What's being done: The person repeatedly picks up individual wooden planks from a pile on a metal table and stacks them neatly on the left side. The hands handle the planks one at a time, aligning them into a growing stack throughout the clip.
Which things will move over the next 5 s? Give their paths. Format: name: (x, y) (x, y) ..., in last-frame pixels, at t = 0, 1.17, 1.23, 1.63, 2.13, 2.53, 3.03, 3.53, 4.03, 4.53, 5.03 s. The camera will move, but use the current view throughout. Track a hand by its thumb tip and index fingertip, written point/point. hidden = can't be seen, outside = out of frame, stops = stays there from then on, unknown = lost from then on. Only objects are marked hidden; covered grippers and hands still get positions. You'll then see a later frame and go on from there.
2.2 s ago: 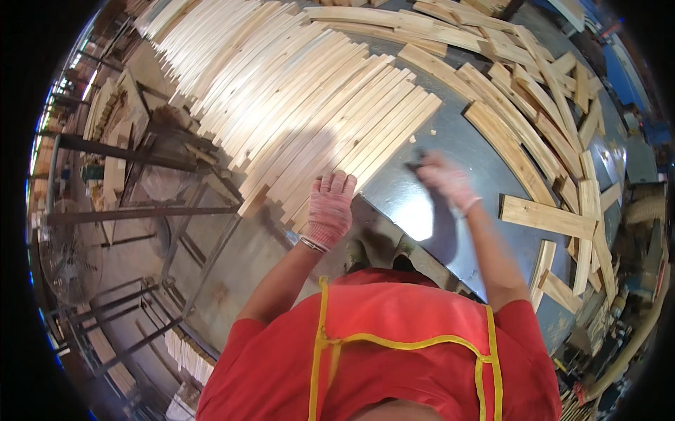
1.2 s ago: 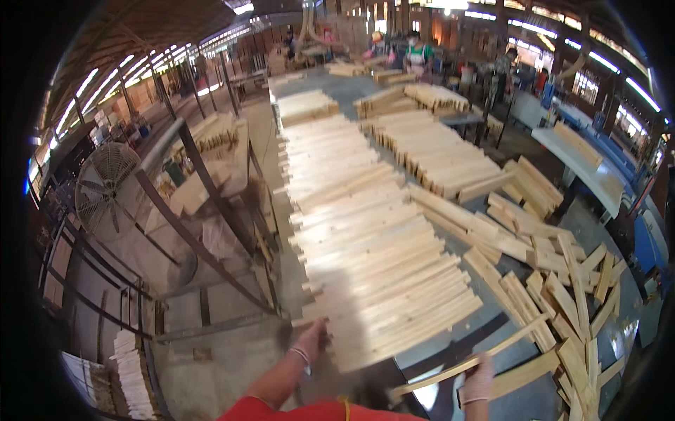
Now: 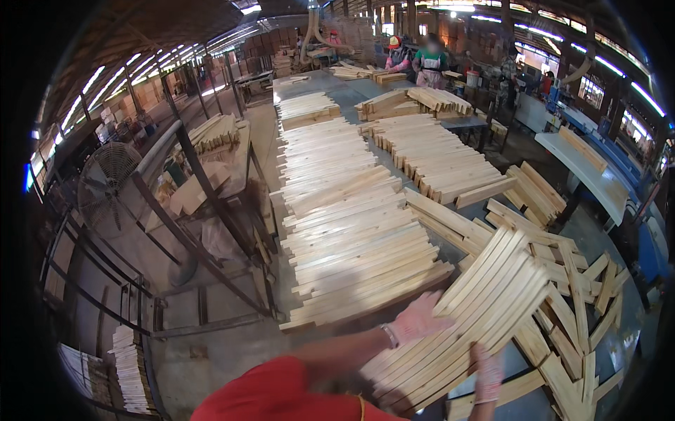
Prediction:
bundle of wooden planks: (469, 321) (388, 320) (409, 326) (395, 324) (395, 324) (395, 324) (395, 324) hidden hidden hidden hidden
pale wooden plank: (501, 396) (501, 396) (501, 396) (534, 391) (503, 392) (467, 400) (420, 361) stops
pale wooden plank: hidden (523, 339) (523, 339) (523, 339) (533, 343) (469, 362) (414, 354) stops
pale wooden plank: hidden hidden hidden hidden (504, 396) (504, 396) (504, 396) (504, 396) (504, 396) (504, 396) (467, 355)
left hand: (453, 323)/(437, 293) (362, 350)/(376, 333) (373, 361)/(388, 345) (452, 329)/(467, 309) (492, 332)/(506, 319) (414, 380)/(417, 371) (315, 357)/(316, 343) (314, 364)/(317, 355) (368, 393)/(370, 381) (392, 403)/(398, 387) (428, 392)/(428, 359)
right hand: (476, 345)/(491, 334) (385, 360)/(399, 351) (388, 364)/(398, 355) (472, 404)/(478, 397) (505, 393)/(514, 395) (471, 398)/(481, 393) (443, 365)/(460, 351) (562, 411)/(627, 332) unknown

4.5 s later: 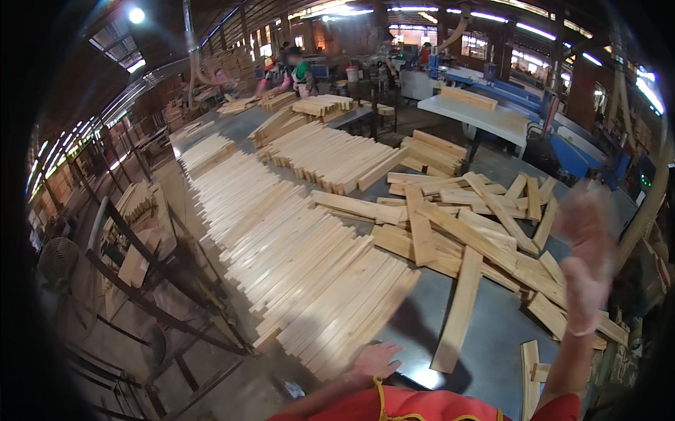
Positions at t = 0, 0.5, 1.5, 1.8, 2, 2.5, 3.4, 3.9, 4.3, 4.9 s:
pale wooden plank: (459, 310) (448, 301) (435, 279) (437, 286) (439, 289) (425, 306) (406, 321) (400, 306) hidden hidden
pale wooden plank: hidden (521, 273) (444, 303) (415, 310) (408, 310) (391, 308) (385, 318) hidden hidden hidden
pale wooden plank: hidden hidden hidden hidden (576, 304) (576, 304) (428, 335) (407, 310) hidden hidden
pale wooden plank: hidden hidden (527, 330) (527, 330) (527, 330) (527, 330) (527, 330) (521, 335) (490, 320) (436, 313)
pale wooden plank: hidden hidden hidden hidden hidden hidden hidden (538, 249) (538, 249) (517, 269)
left hand: (401, 364)/(400, 348) (429, 343)/(415, 315) (422, 339)/(411, 319) (391, 346)/(390, 328) (377, 348)/(378, 331) (377, 342)/(377, 325) (378, 382)/(374, 362) (378, 357)/(377, 340) (388, 364)/(387, 342) (400, 346)/(400, 332)
right hand: (553, 268)/(572, 209) (437, 335)/(454, 319) (437, 356)/(431, 336) (425, 338)/(442, 313) (429, 339)/(443, 318) (484, 323)/(486, 304) (428, 327)/(430, 326) (493, 330)/(498, 310) (498, 342)/(504, 315) (506, 286)/(504, 266)

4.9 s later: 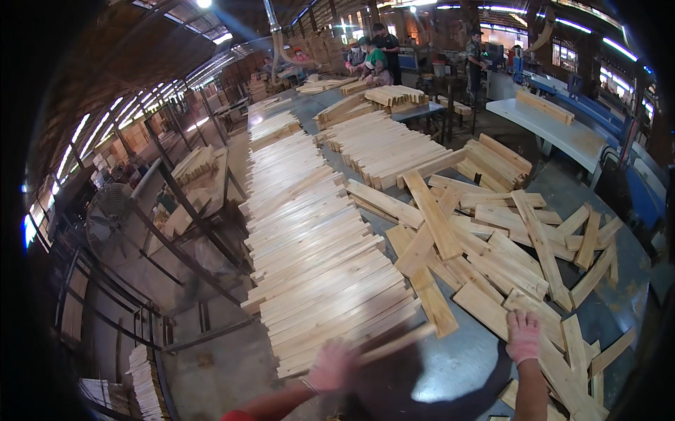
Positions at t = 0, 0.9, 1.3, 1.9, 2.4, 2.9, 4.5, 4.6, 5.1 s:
pale wooden plank: (388, 347) (354, 333) (354, 333) hidden hidden hidden hidden hidden hidden
pale wooden plank: (506, 328) (402, 362) (357, 336) (351, 350) (351, 350) hidden hidden hidden hidden
pale wooden plank: hidden hidden (475, 359) (455, 331) (398, 386) (385, 349) hidden hidden hidden
pale wooden plank: hidden hidden (414, 410) (394, 400) (373, 373) (377, 344) hidden hidden hidden
left hand: (352, 365)/(357, 351) (339, 364)/(348, 349) (347, 374)/(358, 356) (359, 413)/(376, 395) (308, 408)/(324, 398) (346, 380)/(355, 361) (344, 383)/(354, 365) stops
right hand: (505, 338)/(511, 314) (441, 362)/(437, 360) (441, 393)/(449, 380) (462, 338)/(465, 332) (385, 389)/(395, 384) (404, 370)/(413, 356) (383, 394)/(390, 381) (413, 394)/(418, 370) (402, 390)/(426, 372)

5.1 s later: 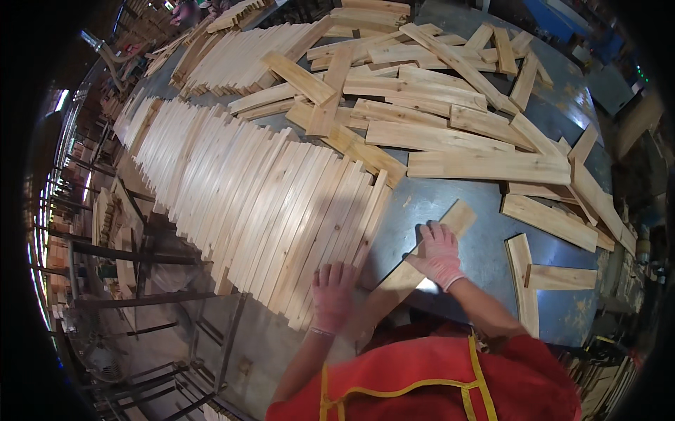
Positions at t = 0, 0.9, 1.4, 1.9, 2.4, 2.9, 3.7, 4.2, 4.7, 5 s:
pale wooden plank: (409, 274) (397, 280) (373, 234) (365, 246) hidden hidden hidden hidden hidden hidden
wide wooden plank: (488, 166) (325, 240) (351, 208) (412, 181) (409, 193) (404, 206) (532, 57) (532, 57) hidden hidden
pale wooden plank: hidden hidden hidden hidden hidden hidden (512, 117) (494, 156) (388, 235) (395, 264)
left hand: (350, 287)/(350, 266) (315, 291)/(317, 256) (334, 248)/(339, 228) (414, 236)/(412, 211) (408, 266)/(420, 253) (395, 288)/(406, 270) (408, 279)/(401, 268) (402, 286)/(393, 274) (389, 322)/(392, 292) (381, 342)/(372, 312)
right hand: (409, 260)/(419, 230) (409, 260)/(438, 234) (368, 250)/(376, 239) (432, 273)/(417, 231) (415, 297)/(406, 271) (398, 314)/(390, 291) (526, 135)/(538, 121) (500, 195)/(486, 191) (396, 289)/(400, 270) (382, 262)/(401, 250)

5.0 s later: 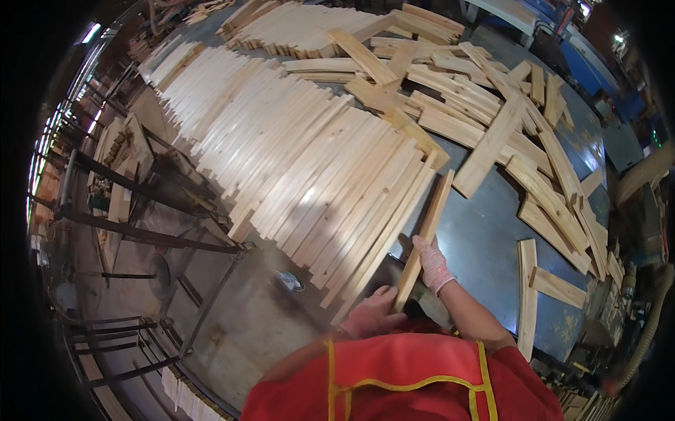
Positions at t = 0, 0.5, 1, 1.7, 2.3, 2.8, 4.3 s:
pale wooden plank: (424, 240) (402, 233) hidden hidden hidden hidden hidden
bundle of wooden planks: (374, 226) (372, 220) (409, 225) (487, 103) (389, 227) (389, 230) (239, 104)
left hand: (400, 314)/(393, 283) (308, 259)/(315, 264) (384, 220)/(368, 219) (431, 175)/(396, 120) (343, 228)/(344, 223) (353, 251)/(347, 235) (205, 133)/(197, 118)
right hand: (413, 236)/(425, 232) (414, 228)/(417, 226) (439, 215)/(445, 210) (513, 195)/(534, 162) (419, 271)/(424, 251) (410, 244)/(417, 242) (354, 163)/(379, 154)

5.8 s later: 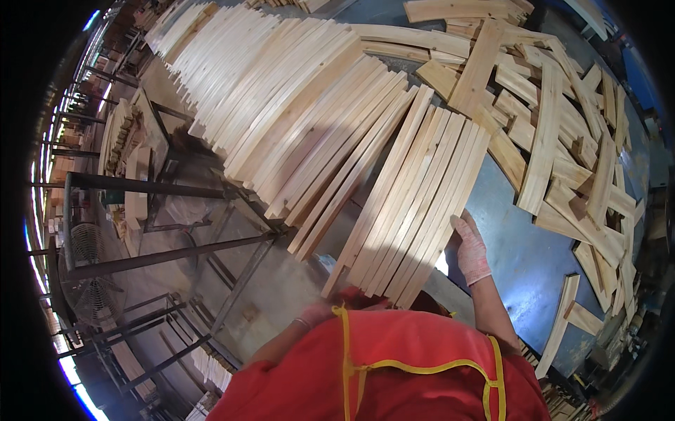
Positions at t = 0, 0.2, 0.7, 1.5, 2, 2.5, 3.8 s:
pale wooden plank: (380, 189) (379, 190) (387, 176) (385, 176) (388, 178) (407, 186) (505, 386)
left hand: (347, 300)/(348, 304) (368, 288)/(377, 295) (344, 274)/(365, 285) (362, 260)/(370, 266) (368, 236)/(371, 221) (324, 271)/(376, 253) (432, 326)/(441, 307)
right hand: (457, 219)/(452, 209) (441, 221)/(454, 207) (439, 228)/(454, 218) (435, 231)/(452, 227) (426, 230)/(438, 218) (446, 249)/(460, 230) (494, 373)/(494, 373)

